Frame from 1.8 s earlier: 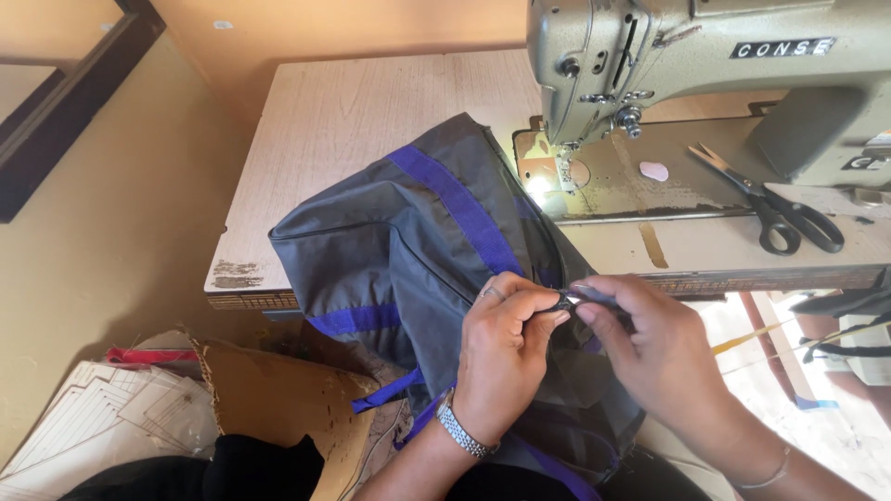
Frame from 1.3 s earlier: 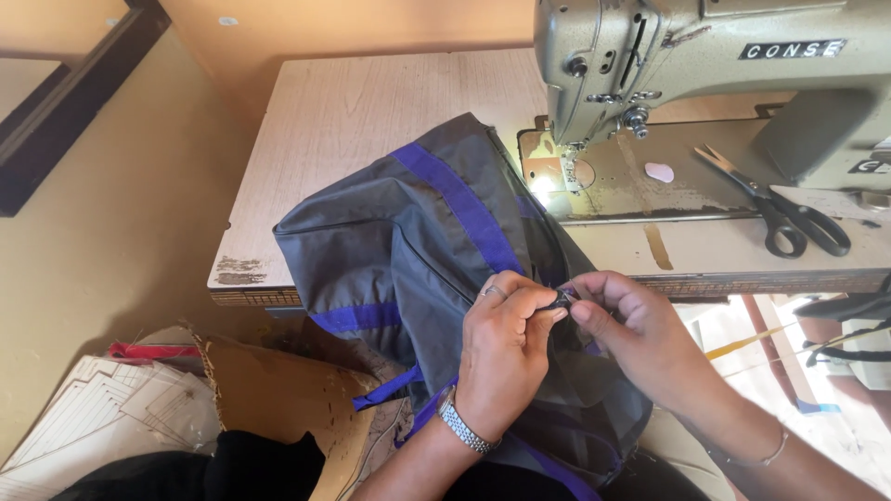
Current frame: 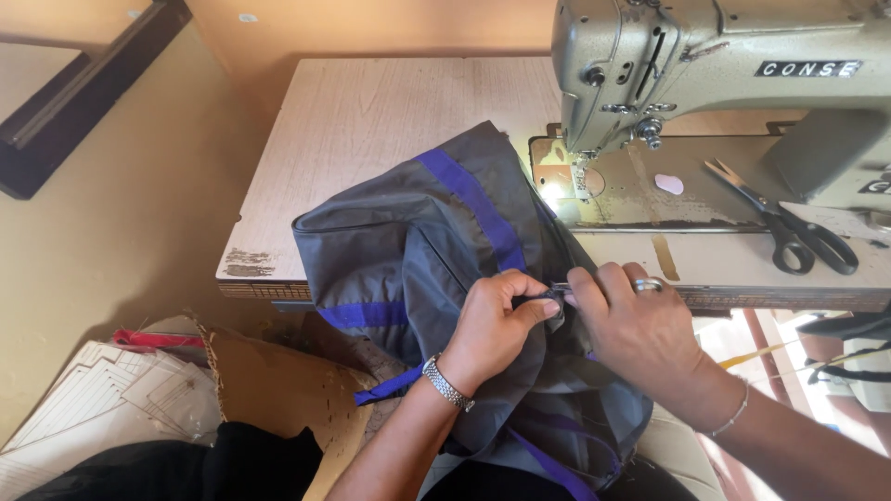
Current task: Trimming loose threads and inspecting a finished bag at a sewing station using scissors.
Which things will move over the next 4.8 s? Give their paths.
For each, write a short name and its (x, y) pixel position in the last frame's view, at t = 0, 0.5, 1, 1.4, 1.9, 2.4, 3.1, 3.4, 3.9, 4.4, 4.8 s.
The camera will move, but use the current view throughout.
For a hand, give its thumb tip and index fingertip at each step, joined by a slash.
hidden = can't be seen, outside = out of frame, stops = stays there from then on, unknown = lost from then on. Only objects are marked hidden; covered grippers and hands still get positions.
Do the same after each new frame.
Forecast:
small thread snips: (568, 288) (619, 308) (607, 348) (625, 309) (612, 333) (600, 321) (603, 320) (693, 333) (628, 321) (644, 337) (613, 343)
left hand: (553, 303)/(553, 295) (565, 318)/(567, 315) (568, 320)/(576, 318) (572, 327)/(580, 330) (568, 324)/(573, 323) (570, 324)/(572, 319) (576, 326)/(573, 329) (566, 324)/(567, 321) (573, 340)/(567, 337) (570, 342)/(562, 332) (553, 343)/(553, 319)
right hand: (585, 291)/(582, 277) (592, 308)/(590, 289) (621, 313)/(603, 324) (590, 315)/(588, 330) (617, 338)/(613, 315) (606, 319)/(601, 306) (588, 325)/(570, 310) (630, 320)/(637, 284) (596, 322)/(591, 326) (598, 327)/(589, 328) (563, 327)/(568, 310)

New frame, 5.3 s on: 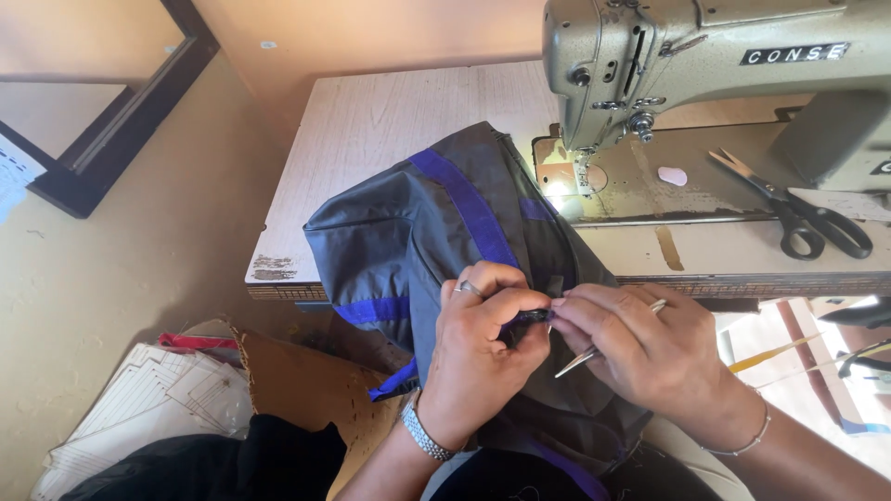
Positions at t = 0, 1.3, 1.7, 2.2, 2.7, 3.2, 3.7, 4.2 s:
gray bag with purple straps: (468, 264) (457, 267) (459, 268) (459, 270) (456, 274) (455, 279) stops
small thread snips: (583, 358) (600, 336) (583, 331) (595, 334) (604, 301) (596, 310) (602, 308) (592, 304)
left hand: (536, 323)/(548, 305) (532, 311)/(534, 299) (531, 313)/(535, 303) (533, 314)/(535, 298) (506, 324)/(499, 308) (511, 313)/(517, 315) (523, 326)/(511, 317) (522, 344)/(511, 336)
right hand: (554, 316)/(565, 300) (560, 291)/(561, 285) (581, 273)/(575, 282) (555, 309)/(545, 265) (553, 299)/(541, 287) (551, 304)/(543, 306) (556, 300)/(549, 304) (547, 300)/(544, 300)

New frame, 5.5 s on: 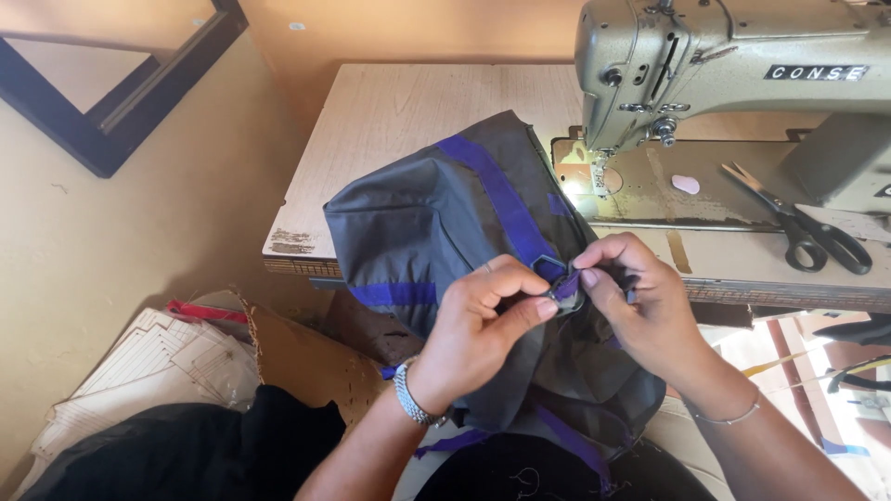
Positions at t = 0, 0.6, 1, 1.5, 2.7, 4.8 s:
gray bag with purple straps: (486, 260) (490, 258) (490, 260) (490, 260) (482, 264) (487, 241)
small thread snips: (626, 285) (628, 285) (595, 299) (596, 296) (585, 294) hidden
left hand: (557, 309)/(554, 299) (568, 305)/(561, 307) (563, 301)/(571, 301) (562, 303)/(573, 301) (544, 296)/(556, 293) (597, 321)/(558, 311)
right hand: (592, 274)/(579, 263) (614, 293)/(610, 261) (609, 302)/(597, 280) (609, 298)/(597, 278) (574, 299)/(576, 287) (596, 350)/(597, 366)

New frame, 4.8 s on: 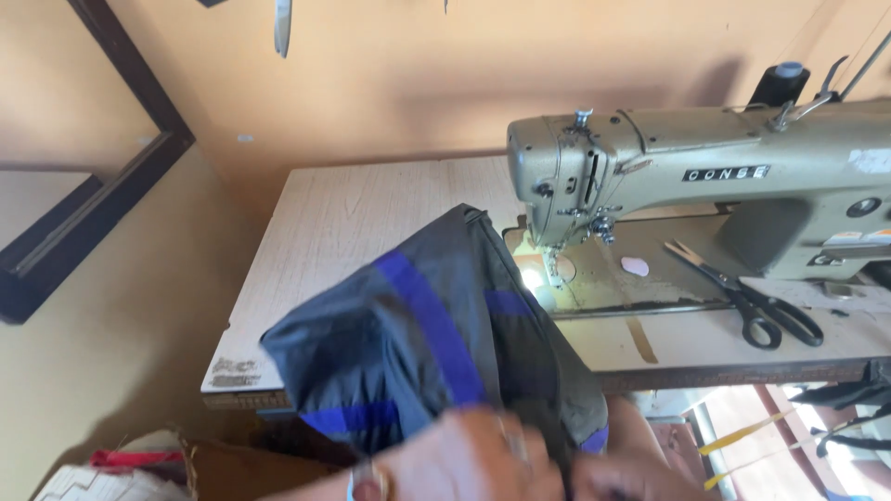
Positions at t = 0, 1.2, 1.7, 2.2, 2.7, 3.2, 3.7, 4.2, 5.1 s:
gray bag with purple straps: (445, 365) (449, 411) (443, 398) (442, 398) (449, 388) (443, 402) (438, 396) stops
small thread snips: hidden (609, 446) (591, 415) (589, 422) (588, 392) (600, 408) (573, 426) (565, 433) (567, 440)
left hand: (570, 470)/(527, 455) (525, 480)/(513, 467) (485, 430)/(488, 420) (502, 440)/(499, 429) (529, 449)/(536, 442) (534, 436)/(539, 431) (531, 437)/(540, 439) (532, 443)/(540, 444) (528, 444)/(534, 442)
right hand: (578, 474)/(582, 490) (555, 448)/(546, 404) (543, 423)/(526, 412) (540, 433)/(529, 428) (538, 413)/(546, 382) (592, 423)/(579, 399) (575, 424)/(587, 410) (566, 430)/(581, 418) (562, 450)/(598, 426)

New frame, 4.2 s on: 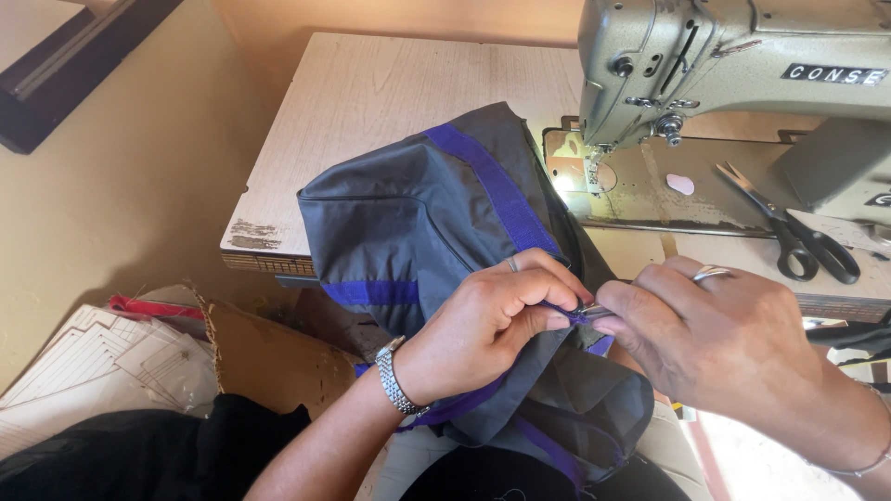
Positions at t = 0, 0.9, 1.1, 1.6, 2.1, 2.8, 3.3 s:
small thread snips: (599, 312) (597, 320) (595, 324) (589, 316) (648, 373) (638, 347) (635, 311)
left hand: (566, 315)/(576, 315) (559, 318)/(567, 316) (567, 326)/(569, 326) (566, 323)/(574, 318) (551, 324)/(564, 312) (566, 318)/(567, 319) (553, 319)/(552, 328)
right hand: (600, 309)/(617, 300) (591, 328)/(631, 311) (587, 329)/(633, 312) (585, 323)/(631, 320) (589, 379)/(621, 351) (592, 325)/(581, 347) (621, 362)/(609, 298)

